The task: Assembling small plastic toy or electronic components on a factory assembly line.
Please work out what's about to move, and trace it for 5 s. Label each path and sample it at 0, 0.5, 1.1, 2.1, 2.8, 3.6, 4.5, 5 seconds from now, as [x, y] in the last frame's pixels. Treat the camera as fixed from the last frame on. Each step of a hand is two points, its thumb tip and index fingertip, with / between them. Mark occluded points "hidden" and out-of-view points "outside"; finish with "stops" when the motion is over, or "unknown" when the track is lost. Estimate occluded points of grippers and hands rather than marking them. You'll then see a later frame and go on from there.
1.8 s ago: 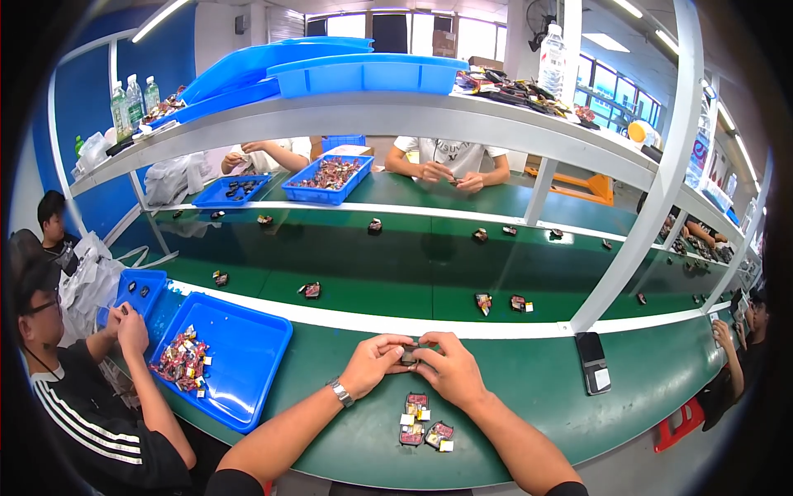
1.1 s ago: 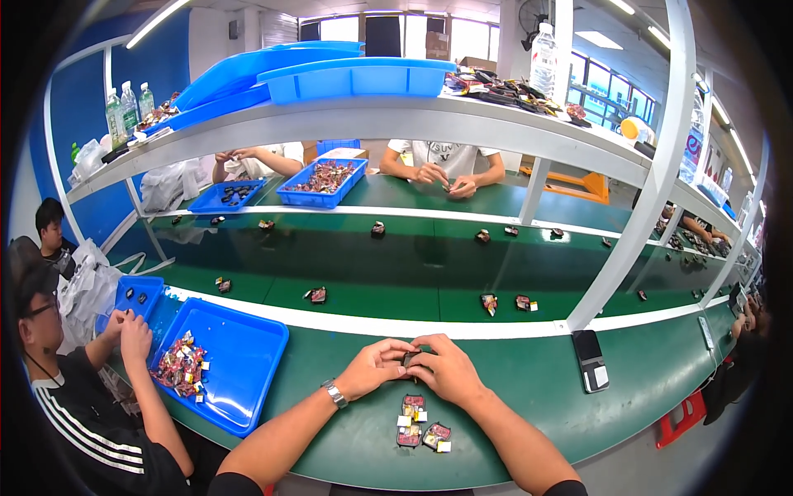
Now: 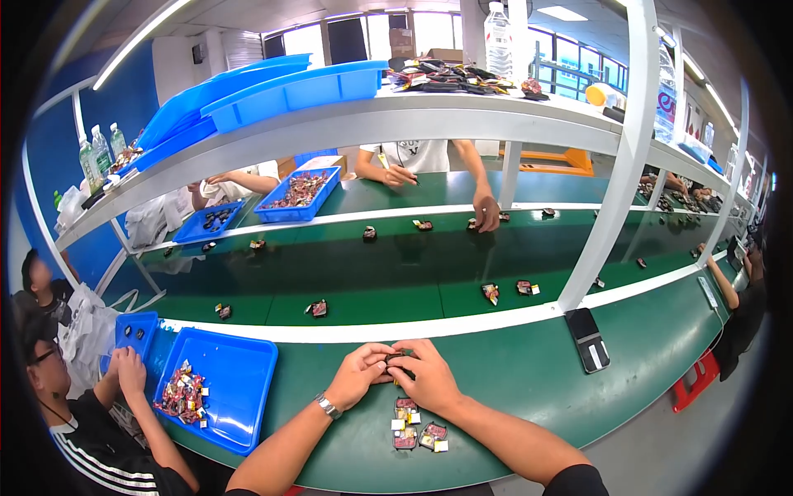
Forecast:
small black plastic module with red circuit board: [392, 363] [394, 360] [409, 355] [387, 352] [385, 359] [418, 357] [467, 296] [467, 296]
small black plastic module with red circuit board: [491, 293] [491, 293] [491, 293] [491, 293] [491, 293] [491, 293] [547, 283] [486, 295]
right hand: [396, 370]/[393, 363] [395, 369]/[390, 360] [395, 368]/[391, 360] [399, 363]/[399, 356] [399, 367]/[399, 359] [399, 360]/[401, 348] [514, 267]/[529, 258] [476, 302]/[484, 278]

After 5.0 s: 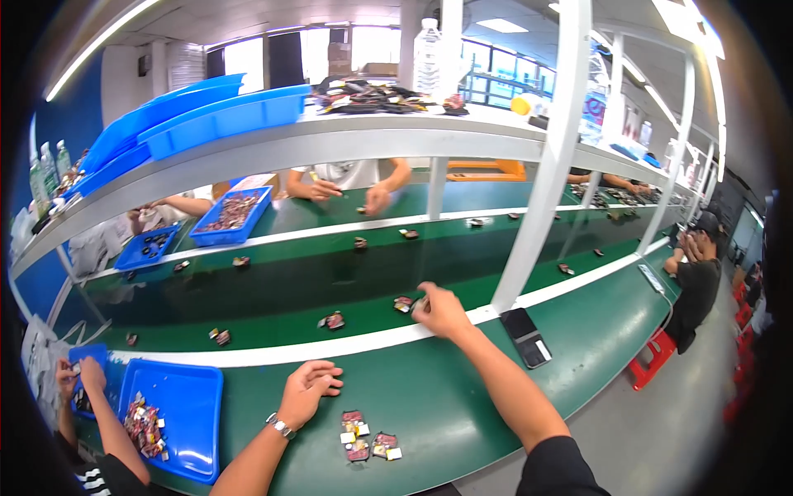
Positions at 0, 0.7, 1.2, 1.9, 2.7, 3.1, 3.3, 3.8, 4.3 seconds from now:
small black plastic module with red circuit board: [425, 305] [328, 377] [335, 378] [337, 382] [335, 379] [337, 376] [334, 376] [329, 374] [328, 377]
right hand: [418, 313]/[424, 288] [355, 380]/[347, 359] [357, 384]/[347, 375] [355, 387]/[350, 381] [347, 387]/[341, 379] [347, 384]/[339, 374] [344, 388]/[335, 377] [350, 381]/[345, 373] [349, 380]/[343, 373]

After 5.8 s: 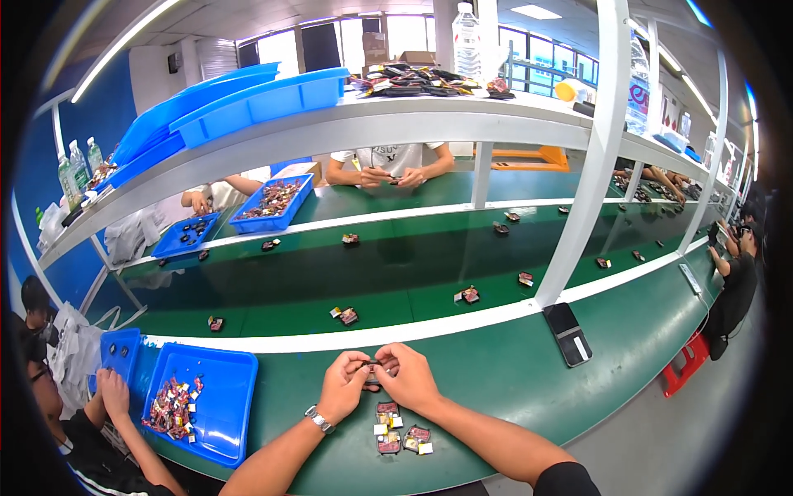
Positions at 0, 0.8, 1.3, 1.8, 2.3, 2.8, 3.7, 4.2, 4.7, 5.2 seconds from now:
small black plastic module with red circuit board: [373, 368] [408, 304] stops
small black plastic module with red circuit board: [470, 295] [479, 295] [485, 295] [365, 387] [364, 371] [368, 372] [371, 369] [370, 366] [368, 369] [366, 361]
left hand: [368, 368]/[369, 360] [362, 369]/[365, 354] [370, 367]/[374, 354] [371, 367]/[385, 362] [367, 367]/[375, 351] [371, 376]/[377, 358] [369, 371]/[375, 359] [367, 368]/[372, 358] [368, 372]/[373, 361] [367, 367]/[374, 354]
right hand: [378, 366]/[380, 357] [447, 286]/[453, 278] [482, 301]/[495, 282] [395, 388]/[377, 351] [390, 380]/[376, 365] [383, 377]/[381, 371] [379, 377]/[375, 370] [377, 374]/[370, 366] [379, 380]/[372, 371] [380, 371]/[375, 363]

